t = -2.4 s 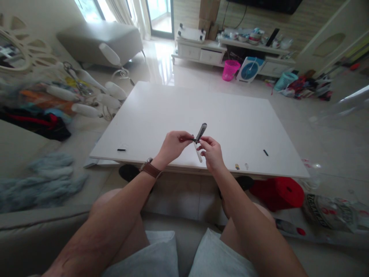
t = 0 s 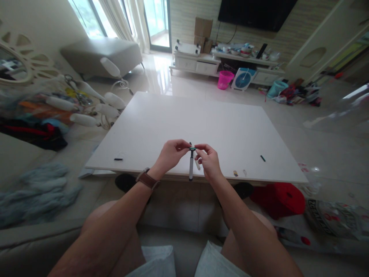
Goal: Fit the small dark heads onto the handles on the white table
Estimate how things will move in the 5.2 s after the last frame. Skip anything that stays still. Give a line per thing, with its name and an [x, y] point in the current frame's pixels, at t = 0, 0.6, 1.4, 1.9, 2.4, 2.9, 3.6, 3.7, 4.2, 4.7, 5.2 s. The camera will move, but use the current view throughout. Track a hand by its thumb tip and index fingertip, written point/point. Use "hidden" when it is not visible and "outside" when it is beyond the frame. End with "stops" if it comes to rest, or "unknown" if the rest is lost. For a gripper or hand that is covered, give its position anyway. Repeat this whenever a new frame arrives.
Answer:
black and silver razor handle: [191, 165] [198, 147] [192, 148] [193, 148] [184, 155] [188, 155] [164, 153] [166, 154] [169, 160] [196, 151] [184, 156]
small dark razor cartridge: [192, 149] [193, 150] [192, 151] [193, 152] [192, 139] [198, 138] [187, 142] [187, 144] [184, 145] [181, 140] [175, 133]
left hand: [190, 149]/[192, 148] [192, 148]/[191, 147] [193, 148]/[192, 149] [190, 156]/[196, 151] [196, 153]/[191, 152] [192, 152]/[190, 149] [177, 146]/[179, 146] [175, 145]/[178, 144] [185, 146]/[185, 147] [181, 138]/[179, 140] [176, 136]/[174, 134]
right hand: [196, 149]/[195, 147] [197, 148]/[195, 147] [196, 148]/[196, 148] [198, 149]/[198, 148] [198, 147]/[195, 147] [198, 143]/[197, 146] [187, 148]/[187, 150] [186, 148]/[185, 151] [185, 150]/[184, 155] [201, 150]/[199, 148] [191, 157]/[192, 156]

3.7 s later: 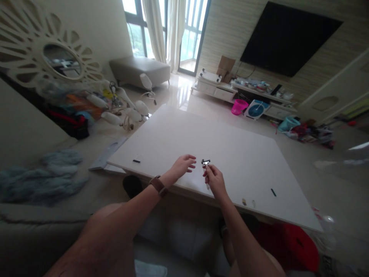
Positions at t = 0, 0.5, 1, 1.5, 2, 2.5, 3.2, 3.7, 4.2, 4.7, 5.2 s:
black and silver razor handle: [207, 171] [211, 177] [222, 172] [205, 173] [194, 169] [184, 165] stops
small dark razor cartridge: [206, 162] [204, 162] [202, 157] [198, 150] [193, 145] [188, 146] [209, 163] [210, 168] [210, 167] [211, 170] [211, 171]
pale toothbrush with dark bristles: [205, 175] [205, 175] [205, 175] [205, 175] [205, 175] [208, 174] [222, 170] [227, 171] [228, 170] [225, 170] [223, 170]
left hand: [196, 160]/[197, 160] [206, 164]/[205, 165] [203, 155]/[199, 156] [199, 152]/[197, 150] [190, 145]/[193, 147] [188, 144]/[189, 148] [210, 164]/[207, 165] [210, 169]/[209, 171] [211, 169]/[209, 170] [214, 170]/[211, 172] [212, 171]/[210, 174]
right hand: [205, 165]/[203, 168] [204, 168]/[202, 172] [216, 170]/[213, 168] [203, 174]/[203, 173] [181, 164]/[181, 163] [208, 174]/[209, 173] [221, 172]/[216, 167] [226, 171]/[222, 169] [225, 168]/[221, 170] [212, 170]/[211, 166] [211, 171]/[210, 167]

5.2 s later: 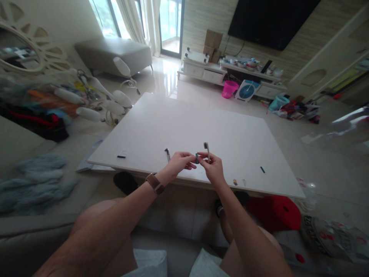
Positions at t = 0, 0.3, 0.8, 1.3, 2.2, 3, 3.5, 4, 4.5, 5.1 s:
pale toothbrush with dark bristles: [209, 155] [208, 156] [208, 156] [207, 153] [206, 154] [206, 154] [208, 156] [213, 149] [206, 158] [204, 158]
left hand: [198, 158]/[197, 161] [198, 157]/[197, 161] [198, 159]/[197, 161] [195, 156]/[195, 157] [191, 155]/[192, 156] [192, 155]/[194, 154] [192, 157]/[194, 157] stops
right hand: [197, 157]/[197, 154] [197, 157]/[196, 154] [196, 158]/[196, 154] [209, 150]/[200, 154] [207, 154]/[204, 156] [208, 154]/[206, 156] [208, 156]/[206, 158] [214, 150]/[212, 154] [209, 155]/[207, 159] [206, 156]/[206, 160]

